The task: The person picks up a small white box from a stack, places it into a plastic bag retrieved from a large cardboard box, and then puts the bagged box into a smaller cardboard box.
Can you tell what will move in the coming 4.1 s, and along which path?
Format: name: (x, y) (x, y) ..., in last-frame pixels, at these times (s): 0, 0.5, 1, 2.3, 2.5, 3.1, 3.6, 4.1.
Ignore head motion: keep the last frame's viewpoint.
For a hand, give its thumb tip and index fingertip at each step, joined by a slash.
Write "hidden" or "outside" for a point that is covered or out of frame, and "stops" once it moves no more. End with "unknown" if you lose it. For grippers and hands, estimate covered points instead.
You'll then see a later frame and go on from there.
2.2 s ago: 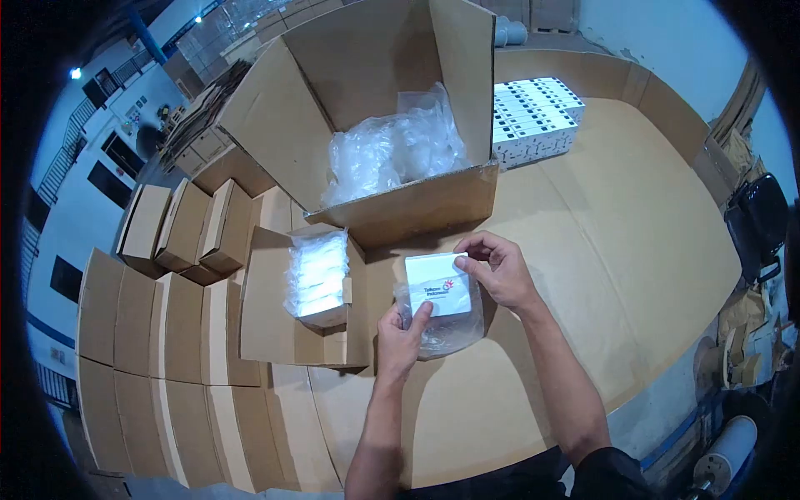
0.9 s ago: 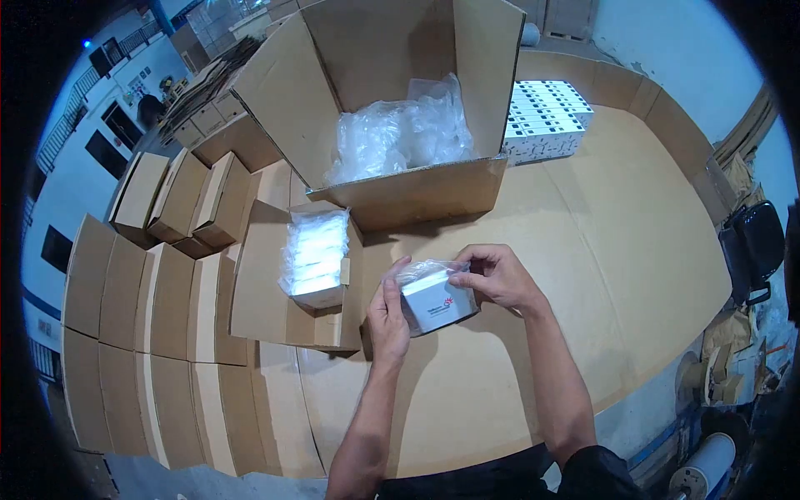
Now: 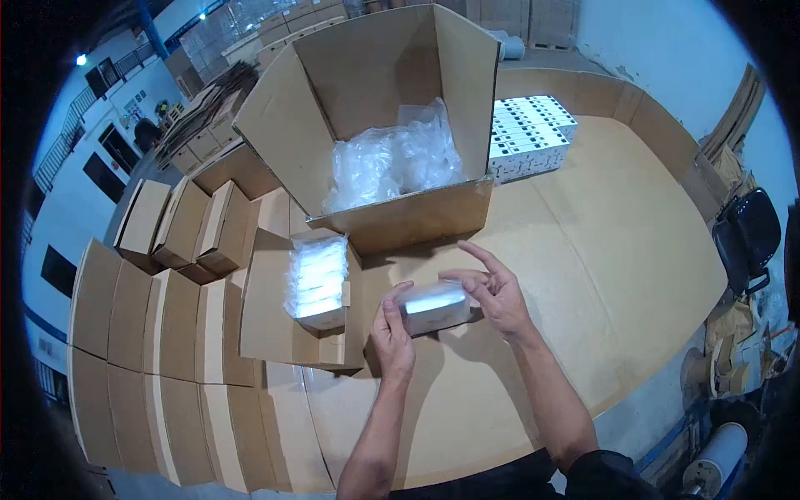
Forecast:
left hand: (386, 299)/(409, 287) (373, 294)/(397, 282) (415, 305)/(416, 301) (412, 291)/(400, 287) (412, 292)/(400, 288) (414, 292)/(392, 283) (438, 311)/(438, 294) (429, 315)/(418, 292)
right hand: (457, 285)/(456, 250) (441, 303)/(439, 275) (449, 304)/(442, 297) (451, 312)/(440, 293) (451, 308)/(441, 287) (450, 309)/(447, 290) (454, 309)/(450, 289) (462, 310)/(454, 288)

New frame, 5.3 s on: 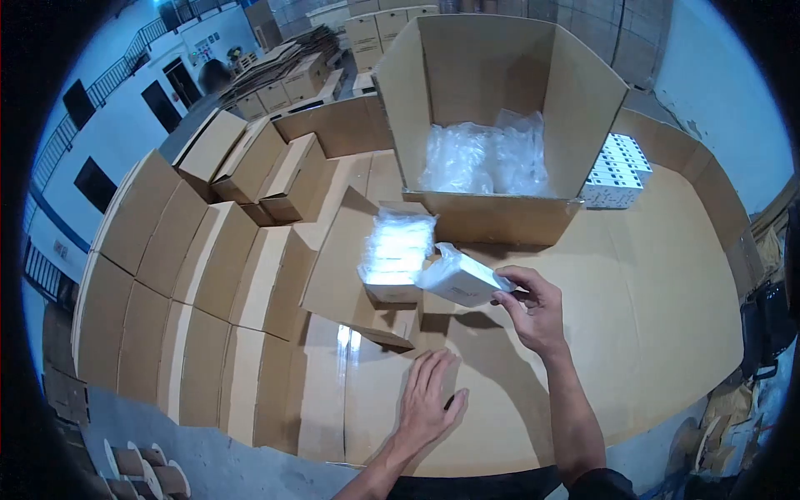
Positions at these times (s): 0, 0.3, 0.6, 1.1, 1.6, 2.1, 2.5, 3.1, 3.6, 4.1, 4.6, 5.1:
small white box with logo: (465, 280) (407, 276) (394, 278) (381, 288) (382, 293) (383, 295) (390, 295) stops
clear plastic bag: (459, 276) (399, 272) (386, 275) (375, 286) (378, 289) (379, 292) (387, 291) stops
small white box with logo: hidden hidden hidden hidden hidden hidden hidden hidden (640, 173) (640, 173) (643, 173) (646, 188)
left hand: (462, 390)/(449, 355) (457, 401)/(451, 374) (456, 398)/(451, 374) (458, 398)/(454, 374) (458, 398)/(454, 376) (461, 397)/(457, 373) (488, 356)/(483, 331) (507, 300)/(505, 280) (511, 291)/(505, 277) (510, 287)/(506, 275) stops
right hand: (497, 295)/(499, 273) (447, 292)/(446, 269) (432, 295)/(427, 277) (413, 300)/(400, 288) (409, 296)/(401, 285) (409, 302)/(405, 286) (488, 304)/(485, 273) (616, 264)/(618, 247) (654, 207)/(653, 188) (650, 194)/(650, 171) (651, 185)/(650, 171) (653, 194)/(653, 181)

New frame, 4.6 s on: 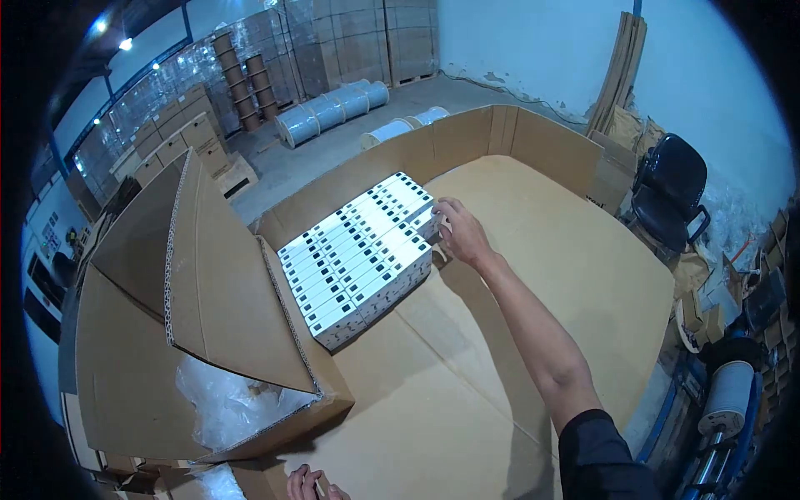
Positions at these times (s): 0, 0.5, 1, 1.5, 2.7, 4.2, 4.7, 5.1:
small white box with logo: (425, 219) (438, 236) (477, 273) (424, 379) (306, 477) (314, 487) stops
left hand: (328, 488)/(319, 477) (326, 487)/(318, 476) (327, 484)/(319, 476) (329, 488)/(316, 478) (302, 497)/(280, 478) (254, 497)/(241, 483) (233, 377)/(225, 370) (199, 367)/(192, 363)
right hand: (445, 225)/(433, 209) (452, 234)/(443, 220) (494, 274)/(488, 260) (441, 381)/(433, 366) (338, 487)/(331, 473) (371, 456)/(358, 441) stops

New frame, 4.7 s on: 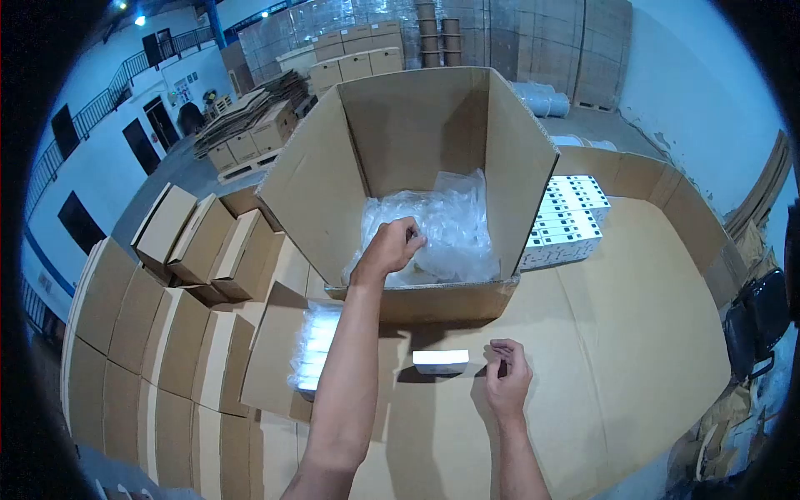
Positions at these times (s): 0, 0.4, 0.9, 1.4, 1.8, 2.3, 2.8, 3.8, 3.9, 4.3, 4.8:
clear plastic bag: (410, 234) (412, 220) (407, 207) (411, 330) (439, 405) (437, 414) (437, 408) (431, 424) (431, 426) (436, 429) (428, 416)
left hand: (422, 242)/(415, 235) (405, 216)/(399, 210) (395, 204)/(385, 187) (394, 322)/(383, 295) (430, 399)/(424, 383) (422, 389)/(421, 389) (418, 392)/(415, 391) (418, 390)/(410, 384) (423, 394)/(414, 385) (440, 412)/(423, 388) (433, 414)/(424, 389)
right hand: (499, 361)/(499, 344) (498, 361)/(499, 345) (499, 362)/(498, 346) (505, 362)/(504, 352) (479, 387)/(484, 374) (460, 404)/(463, 399) (472, 400)/(482, 395) (449, 405)/(451, 404) (448, 407)/(450, 406) (449, 402)/(449, 402) (461, 396)/(463, 394)

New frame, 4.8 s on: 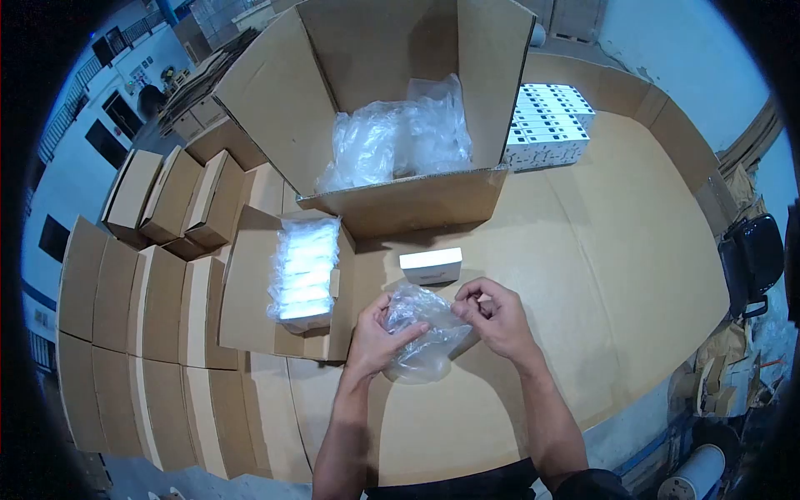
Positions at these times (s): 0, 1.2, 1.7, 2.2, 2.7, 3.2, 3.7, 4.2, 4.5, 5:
clear plastic bag: (425, 331) (433, 337) (436, 334) (435, 341) (438, 328) (434, 326) (428, 318) (416, 310) (424, 313) (423, 310)
left hand: (429, 328)/(416, 301) (420, 312)/(417, 313) (408, 299)/(404, 315) (420, 302)/(416, 316) (392, 292)/(397, 298) (383, 292)/(388, 289) (370, 294)/(375, 296) (359, 296)/(364, 294) stops
right hand: (458, 302)/(460, 301) (450, 307)/(448, 310) (458, 296)/(457, 304) (443, 307)/(446, 311) (472, 300)/(479, 301) (474, 304)/(475, 282) (481, 279)/(478, 283) (452, 342)/(448, 301) (459, 358)/(450, 319) (467, 348)/(462, 343)

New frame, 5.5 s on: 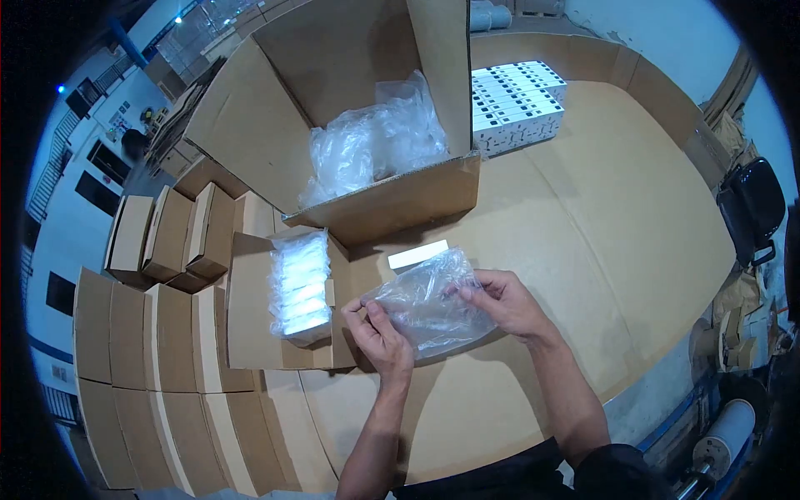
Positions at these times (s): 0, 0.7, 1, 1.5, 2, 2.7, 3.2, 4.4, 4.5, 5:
clear plastic bag: (428, 306) (456, 341) (452, 332) (423, 306) (425, 316) (422, 310) (425, 316) (431, 323) (429, 323) (421, 321)
left hand: (368, 305)/(372, 300) (409, 301)/(428, 296) (436, 315)/(434, 311) (407, 300)/(391, 304) (377, 299)/(383, 302) (373, 299)/(376, 294) (375, 298)/(374, 295) (421, 308)/(392, 288) (421, 309)/(391, 289) (435, 325)/(418, 303)
right hand: (457, 298)/(449, 298) (465, 298)/(458, 295) (461, 299)/(456, 282) (454, 280)/(456, 282) (457, 279)/(458, 292) (458, 274)/(452, 282) (453, 281)/(453, 286) (453, 309)/(452, 299) (448, 311)/(447, 299) (428, 307)/(427, 296)

